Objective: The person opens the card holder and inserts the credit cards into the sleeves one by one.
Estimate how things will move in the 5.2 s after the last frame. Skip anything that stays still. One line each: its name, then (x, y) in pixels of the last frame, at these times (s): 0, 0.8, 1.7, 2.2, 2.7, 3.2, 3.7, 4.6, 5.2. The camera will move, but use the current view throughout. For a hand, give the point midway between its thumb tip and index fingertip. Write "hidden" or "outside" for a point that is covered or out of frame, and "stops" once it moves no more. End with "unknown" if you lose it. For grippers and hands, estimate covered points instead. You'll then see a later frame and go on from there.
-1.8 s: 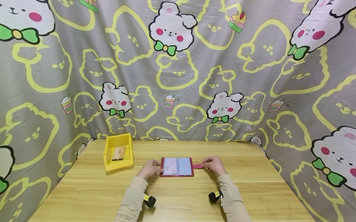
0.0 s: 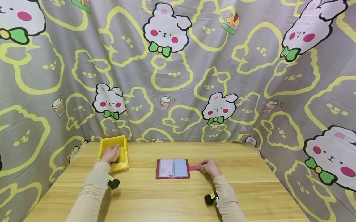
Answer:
tan credit card: (118, 155) (119, 154) (119, 153) (120, 152) (120, 153) (120, 152) (120, 152) (117, 141) (142, 148)
left hand: (114, 146) (113, 146) (113, 146) (115, 150) (112, 153) (114, 155) (113, 155) (112, 145) (136, 151)

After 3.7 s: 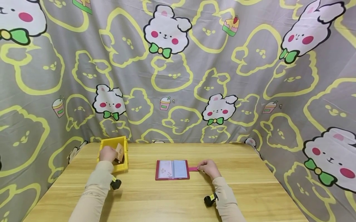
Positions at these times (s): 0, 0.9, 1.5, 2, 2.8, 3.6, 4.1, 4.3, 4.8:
tan credit card: (120, 152) (117, 142) (142, 149) (160, 158) (169, 167) (170, 168) (169, 168) (170, 168) (172, 169)
left hand: (112, 156) (111, 146) (136, 152) (156, 163) (166, 172) stops

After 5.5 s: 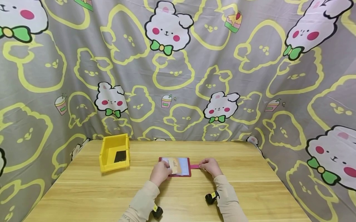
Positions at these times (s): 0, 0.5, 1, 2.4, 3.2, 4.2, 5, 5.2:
tan credit card: (175, 166) (173, 166) (175, 166) (178, 163) (167, 166) stops
left hand: (170, 171) (168, 171) (171, 169) (178, 174) (161, 173) (131, 152) unknown

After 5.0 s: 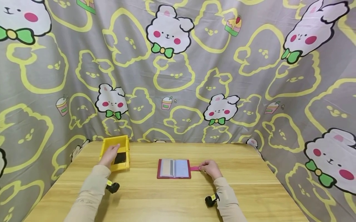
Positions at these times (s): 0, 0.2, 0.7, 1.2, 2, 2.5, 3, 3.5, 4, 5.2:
black credit card: (120, 158) (120, 158) (121, 157) (121, 158) (122, 155) (122, 155) (121, 153) (118, 145) (126, 143) (163, 153)

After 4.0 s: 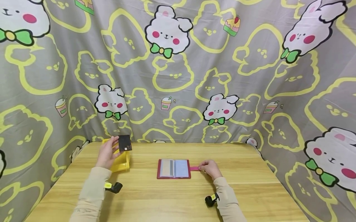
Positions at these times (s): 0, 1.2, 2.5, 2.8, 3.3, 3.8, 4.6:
black credit card: (125, 143) (163, 153) (179, 164) (179, 163) (184, 160) (185, 160) (182, 166)
left hand: (114, 137) (154, 148) (171, 157) (170, 157) (157, 155) (159, 169) (159, 170)
right hand: (200, 169) (201, 166) (184, 165) (185, 165) (189, 162) (191, 162) (187, 167)

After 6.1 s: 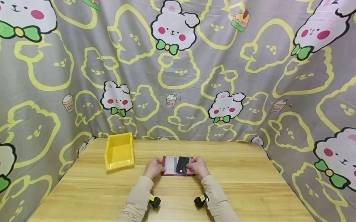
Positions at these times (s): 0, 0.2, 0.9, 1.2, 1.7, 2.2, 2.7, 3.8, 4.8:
red card holder: (178, 166) (178, 166) (178, 167) (178, 167) (177, 167) (178, 167) (178, 166) (178, 167) (186, 165)
black credit card: (182, 165) (182, 165) (180, 165) (179, 165) (174, 164) (173, 165) (173, 165) (173, 165) hidden
left hand: (163, 167) (163, 167) (163, 167) (163, 168) (163, 168) (163, 167) (161, 166) (161, 164) (181, 162)
right hand: (188, 167) (187, 167) (185, 166) (184, 166) (180, 164) (179, 165) (194, 160) (205, 168) (204, 166)

